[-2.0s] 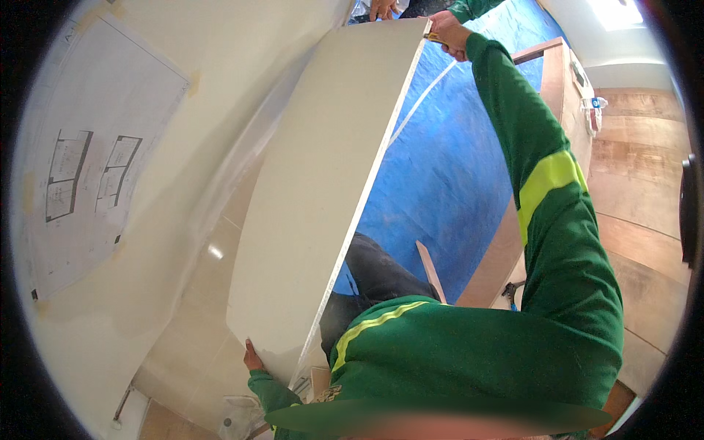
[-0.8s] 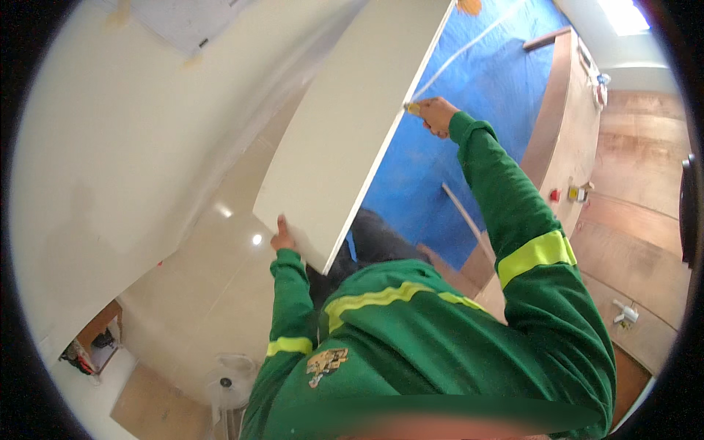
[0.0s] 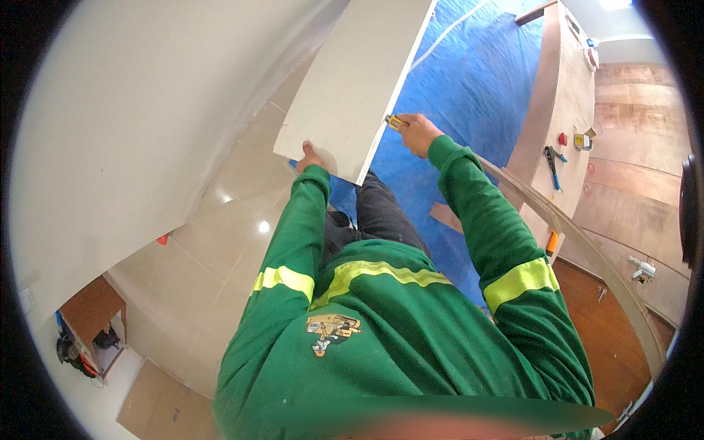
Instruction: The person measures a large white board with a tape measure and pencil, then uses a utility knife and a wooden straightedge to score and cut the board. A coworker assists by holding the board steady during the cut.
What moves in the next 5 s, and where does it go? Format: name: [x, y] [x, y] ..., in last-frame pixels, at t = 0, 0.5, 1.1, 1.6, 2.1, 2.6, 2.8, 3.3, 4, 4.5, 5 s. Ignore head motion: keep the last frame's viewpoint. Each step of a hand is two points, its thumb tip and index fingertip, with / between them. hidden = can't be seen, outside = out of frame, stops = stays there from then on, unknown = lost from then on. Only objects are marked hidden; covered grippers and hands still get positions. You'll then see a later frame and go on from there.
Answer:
yellow utility knife: [397, 123] [376, 182] [433, 145] [395, 113] [389, 108] [388, 109] [384, 106] [478, 122] [524, 163] [532, 193] [533, 201]
white board panel: [354, 82] [354, 88] [346, 73] [342, 65] [332, 52] [343, 42] [343, 42] [343, 42] [343, 42] hidden hidden
white board panel with printed brown back: hidden hidden [388, 97] [390, 74] [389, 79] [395, 56] [399, 38] [391, 55] [403, 31] [401, 19] [391, 18]
left hand: [304, 139]/[311, 161] [304, 138]/[313, 158] [294, 133]/[301, 148] [295, 156]/[300, 161] [275, 152]/[276, 157] [304, 118]/[306, 112] [371, 144]/[345, 118] [335, 141]/[317, 133] [385, 34]/[380, 26] [385, 8]/[375, 8] [372, 13]/[357, 9]
right hand: [402, 127]/[395, 125] [382, 177]/[377, 169] [424, 149]/[427, 148] [384, 126]/[395, 123] [378, 127]/[390, 123] [368, 112]/[380, 121] [375, 106]/[365, 120] [465, 119]/[456, 125] [512, 161]/[507, 162] [526, 196]/[518, 198] [526, 209]/[516, 211]

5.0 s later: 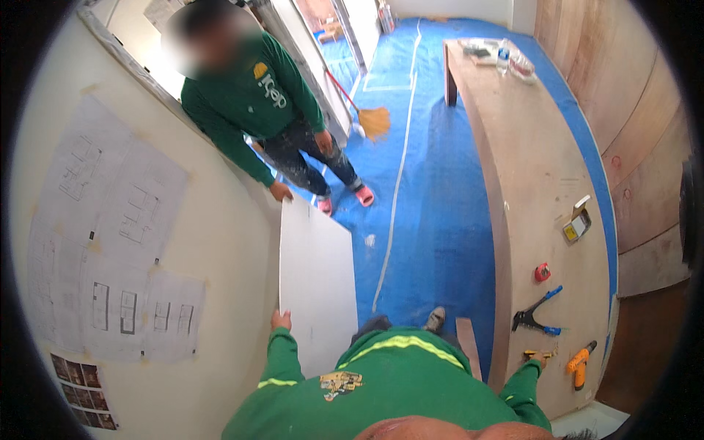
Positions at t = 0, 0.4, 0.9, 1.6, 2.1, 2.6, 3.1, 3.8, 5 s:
white board panel with printed brown back: [317, 280] [315, 273] [305, 268] [301, 272] [304, 266] [320, 246] stops
left hand: [288, 311]/[280, 311] [294, 274]/[282, 276] [287, 278]/[276, 282] [281, 279]/[272, 281] [288, 293]/[278, 290] [306, 263]/[299, 252] [392, 283]/[399, 273] [377, 282]/[375, 275] [397, 270]/[406, 261]
right hand: [545, 350]/[536, 357] [555, 355]/[547, 362] [504, 355]/[504, 358] [452, 331]/[453, 332] [458, 340]/[459, 343] [437, 351]/[428, 362] [431, 352]/[431, 359] [513, 319]/[516, 324] [467, 239]/[474, 235]

